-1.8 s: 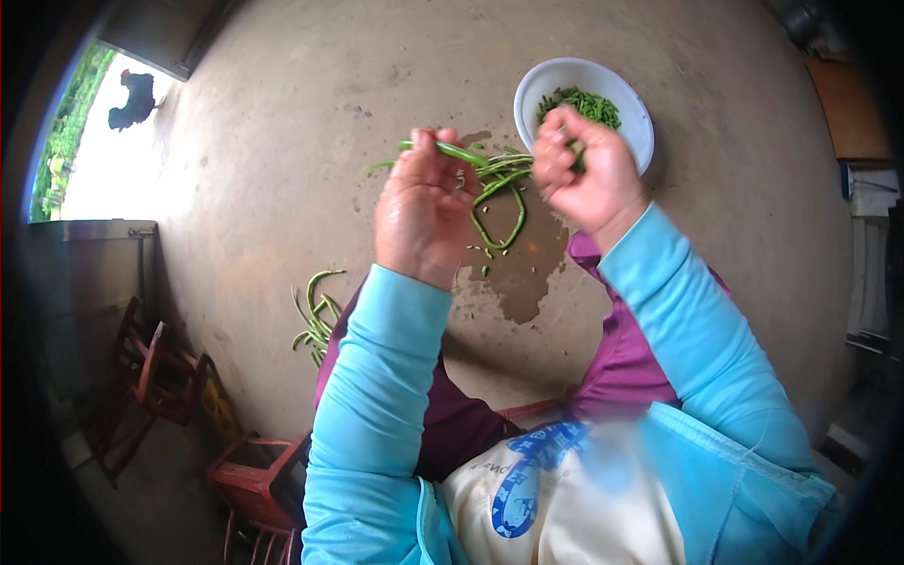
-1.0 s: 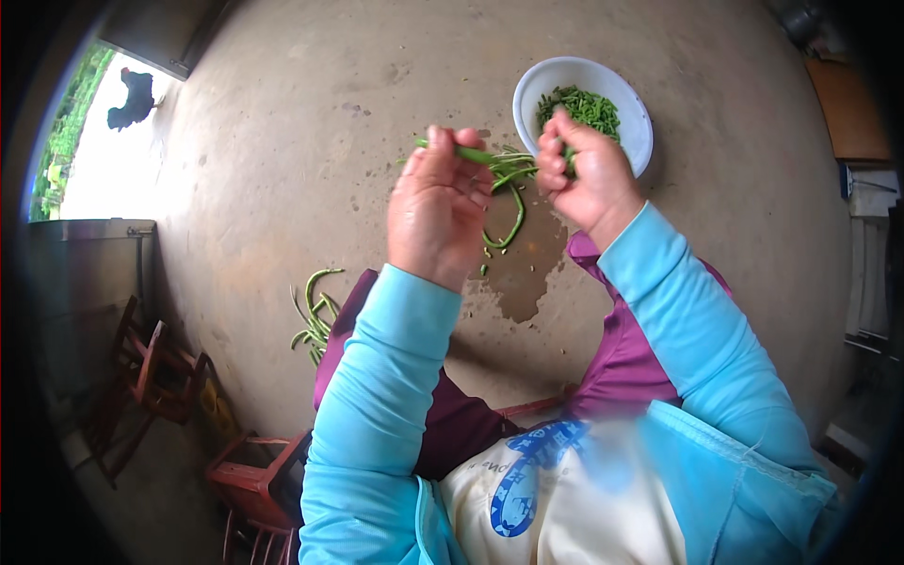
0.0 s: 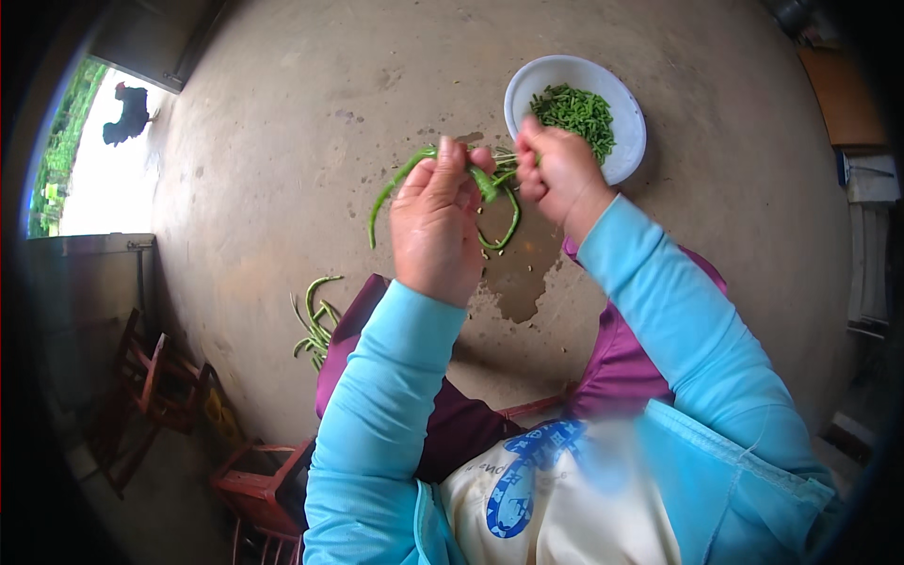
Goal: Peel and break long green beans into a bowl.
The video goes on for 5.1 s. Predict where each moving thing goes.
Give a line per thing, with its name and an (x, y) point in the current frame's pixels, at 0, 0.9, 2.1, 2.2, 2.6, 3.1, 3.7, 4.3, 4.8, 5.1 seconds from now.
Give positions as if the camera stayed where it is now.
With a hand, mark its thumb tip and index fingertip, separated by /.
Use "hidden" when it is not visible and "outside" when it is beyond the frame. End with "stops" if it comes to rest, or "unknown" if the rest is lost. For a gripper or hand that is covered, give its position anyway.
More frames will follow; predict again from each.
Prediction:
long green bean: (421, 157) (428, 151) (437, 152) (434, 154) (418, 140) (449, 148) (438, 154) stops
handful of green bean pieces: (535, 180) (539, 165) (531, 178) (537, 170) (575, 152) (536, 181) (532, 201) (538, 172) (536, 182) (564, 149)
left hand: (451, 148)/(462, 152) (440, 143)/(448, 144) (435, 145)/(450, 143) (446, 145)/(458, 143) (400, 135)/(404, 133) (432, 141)/(445, 138) (445, 146)/(457, 146) (437, 147)/(445, 147) (440, 144)/(452, 143) (422, 144)/(432, 142)
right hand: (523, 117)/(524, 144) (522, 116)/(520, 146) (503, 140)/(504, 172) (516, 128)/(517, 156) (555, 105)/(562, 136) (508, 142)/(512, 165) (497, 163)/(490, 183) (524, 133)/(513, 147) (511, 133)/(515, 167) (545, 107)/(543, 126)

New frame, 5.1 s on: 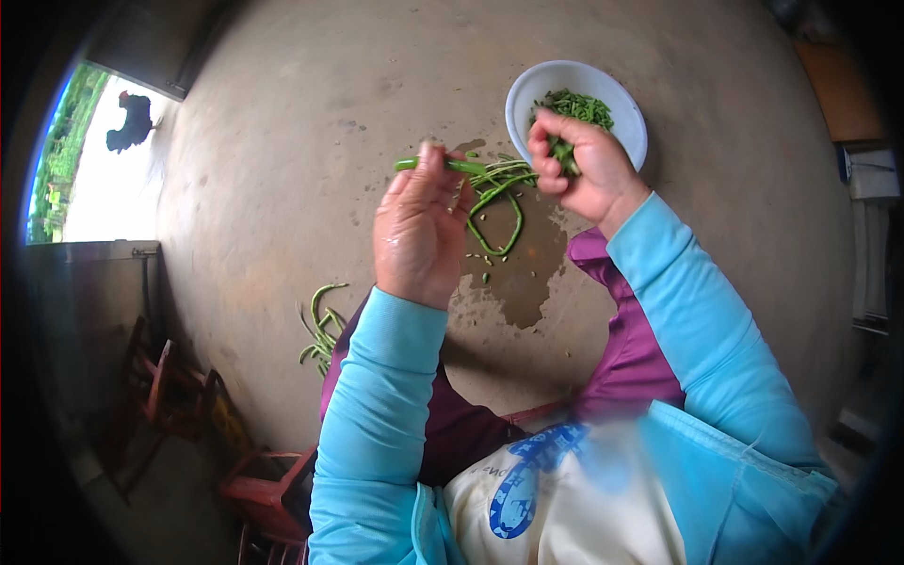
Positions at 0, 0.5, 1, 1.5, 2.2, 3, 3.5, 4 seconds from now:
long green bean: (439, 164) (438, 167) (446, 166) (432, 163) (420, 159) (420, 164) (411, 161) (411, 165)
handful of green bean pieces: (562, 154) (535, 178) (531, 200) (543, 175) (535, 196) (528, 202) (587, 135) (505, 202)
left hand: (422, 154)/(432, 151) (448, 153)/(458, 153) (450, 159)/(467, 159) (449, 152)/(461, 148) (436, 152)/(447, 149) (438, 158)/(455, 160) (445, 148)/(454, 151) (456, 151)/(466, 160)
right hand: (543, 113)/(541, 132) (510, 137)/(509, 158) (498, 160)/(494, 181) (529, 127)/(530, 148) (502, 153)/(508, 181) (498, 159)/(491, 176) (578, 90)/(578, 108) (466, 209)/(465, 200)

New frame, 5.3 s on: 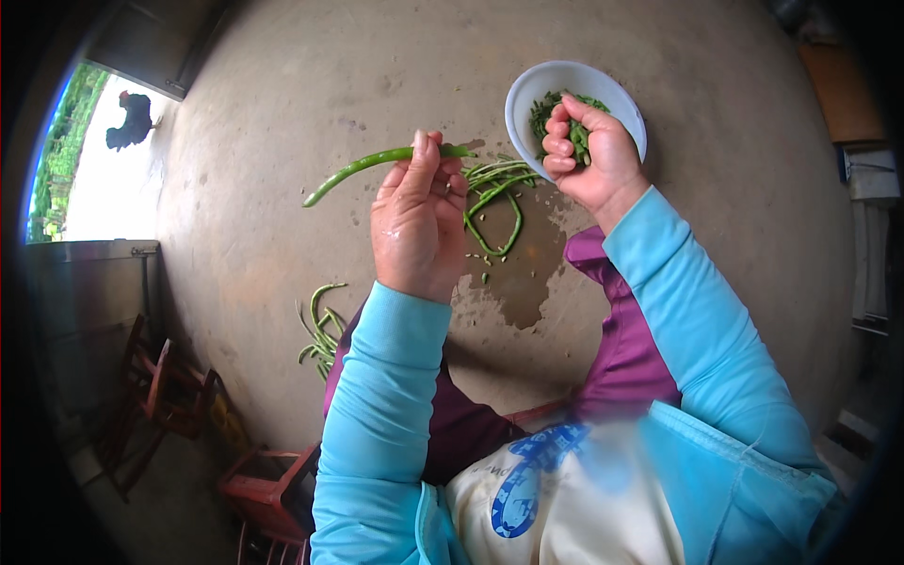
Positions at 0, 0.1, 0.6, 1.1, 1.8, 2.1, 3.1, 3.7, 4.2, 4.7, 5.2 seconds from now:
long green bean: (384, 155) (408, 155) (422, 154) (413, 158) (431, 153) (445, 154) (448, 153) (476, 152) (458, 136) (472, 150) (474, 173)
handful of green bean pieces: (578, 143) (549, 168) (534, 199) (550, 171) (558, 159) (540, 198) hidden hidden hidden hidden hidden
left hand: (413, 143)/(431, 139) (433, 147)/(449, 146) (444, 149)/(461, 147) (427, 147)/(449, 142) (430, 147)/(446, 140) (456, 152)/(467, 146) (436, 150)/(448, 146) (468, 149)/(481, 145) (421, 142)/(432, 135) (439, 146)/(454, 137) (444, 149)/(461, 136)
right hand: (565, 100)/(564, 114) (531, 128)/(523, 144) (499, 162)/(499, 190) (536, 122)/(524, 140) (546, 115)/(536, 130) (507, 151)/(502, 182) (649, 47)/(638, 63) (544, 128)/(526, 184) (616, 83)/(611, 109) (518, 151)/(529, 191) (585, 100)/(568, 105)

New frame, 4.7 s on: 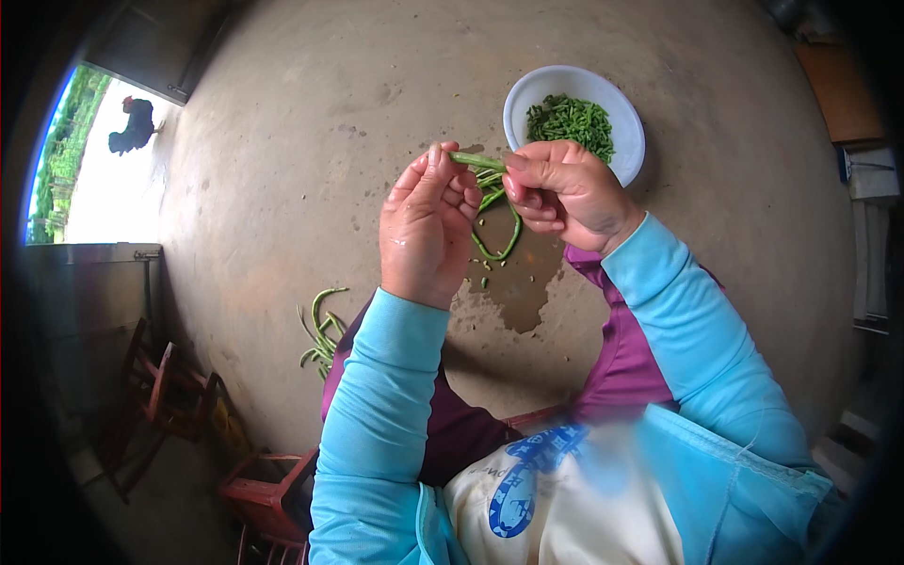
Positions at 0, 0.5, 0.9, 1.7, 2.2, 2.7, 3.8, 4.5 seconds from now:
long green bean: (466, 158) (468, 181) (500, 186) (511, 210) (479, 192) (447, 174) hidden hidden
left hand: (434, 155)/(449, 146) (439, 158)/(455, 145) (519, 199)/(504, 164) (500, 223)/(501, 212) (503, 221)/(507, 217) (423, 160)/(441, 155) (299, 349)/(303, 348) (446, 226)/(444, 225)
right hand: (511, 159)/(522, 198) (577, 107)/(561, 113) (510, 169)/(516, 190) (529, 210)/(525, 219) (523, 210)/(522, 214) (535, 212)/(527, 227) (622, 90)/(621, 97) (608, 101)/(594, 92)

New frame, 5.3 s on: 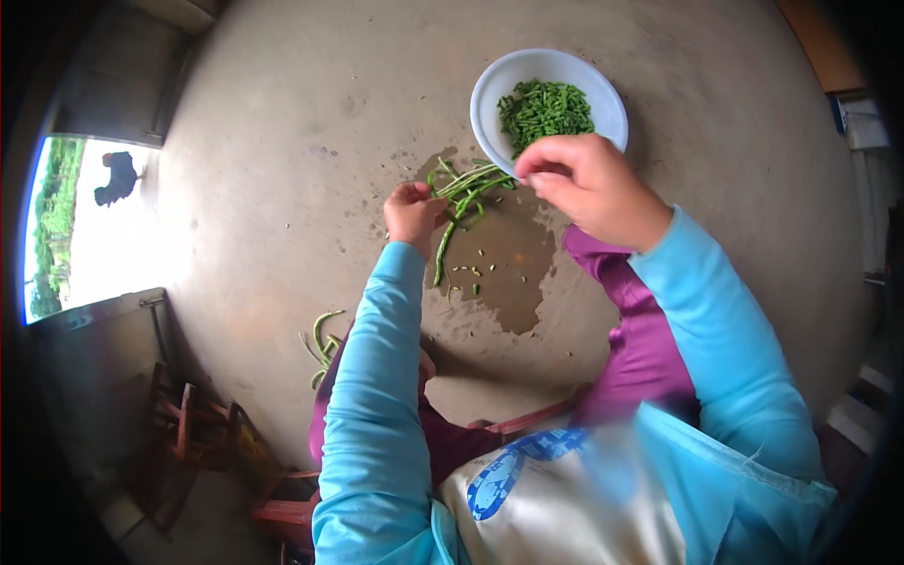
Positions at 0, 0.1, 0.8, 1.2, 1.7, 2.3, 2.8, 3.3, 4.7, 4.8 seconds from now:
long green bean: (446, 202) (436, 192) (481, 195) (456, 269) (439, 258) (451, 247) (385, 287) (472, 199) (405, 253) (396, 242)
short green bean section: hidden hidden hidden hidden hidden hidden (390, 246) (259, 327) hidden hidden
left hand: (444, 198)/(429, 188) (438, 188)/(418, 177) (493, 296)/(509, 282) (409, 242)/(426, 218) (369, 222)/(385, 208) (450, 254)/(415, 202) (353, 245)/(380, 228) (248, 320)/(259, 322) (384, 224)/(405, 227) (375, 215)/(399, 219)
right hand: (540, 185)/(528, 171) (518, 202)/(501, 178) (493, 90)/(486, 112) (472, 199)/(466, 222) (451, 281)/(458, 301) (491, 173)/(477, 191) (459, 259)/(435, 221) (442, 204)/(430, 190) (473, 224)/(475, 246) (466, 236)/(470, 265)

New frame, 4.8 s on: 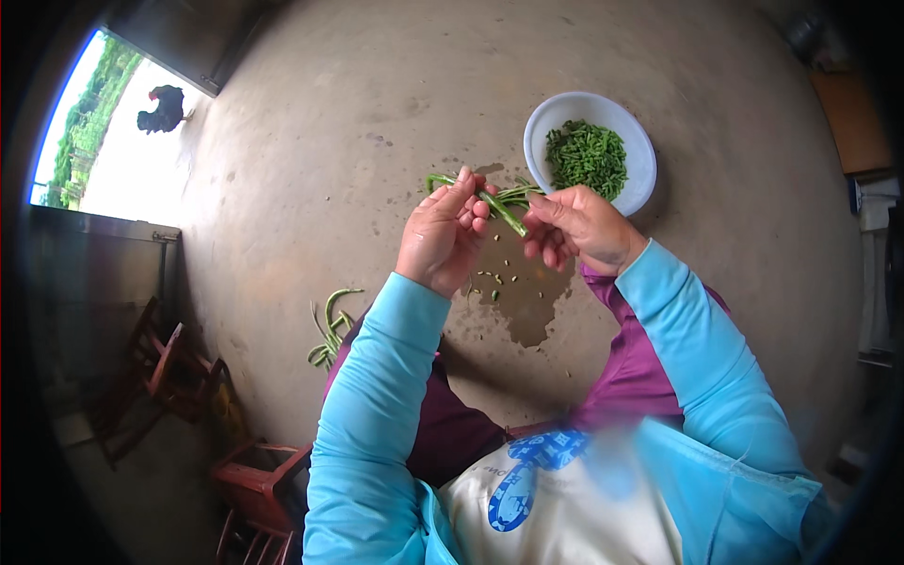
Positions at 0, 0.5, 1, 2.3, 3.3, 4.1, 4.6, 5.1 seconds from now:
long green bean: (477, 194) (451, 193) (433, 184) (459, 188) (459, 183) (469, 181) (467, 183) (460, 183)
handful of green bean pieces: hidden hidden hidden hidden (539, 208) (524, 229) (531, 214) hidden
left hand: (461, 172)/(478, 181) (422, 171)/(440, 178) (419, 162)/(421, 178) (438, 164)/(452, 171) (443, 161)/(451, 168) (465, 167)/(472, 173) (452, 162)/(461, 168) (441, 161)/(455, 166)
right hand: (533, 203)/(527, 231) (498, 215)/(518, 255) (524, 181)/(519, 212) (494, 214)/(509, 243) (528, 171)/(518, 196) (498, 197)/(506, 232) (523, 180)/(507, 196) (521, 198)/(516, 219)

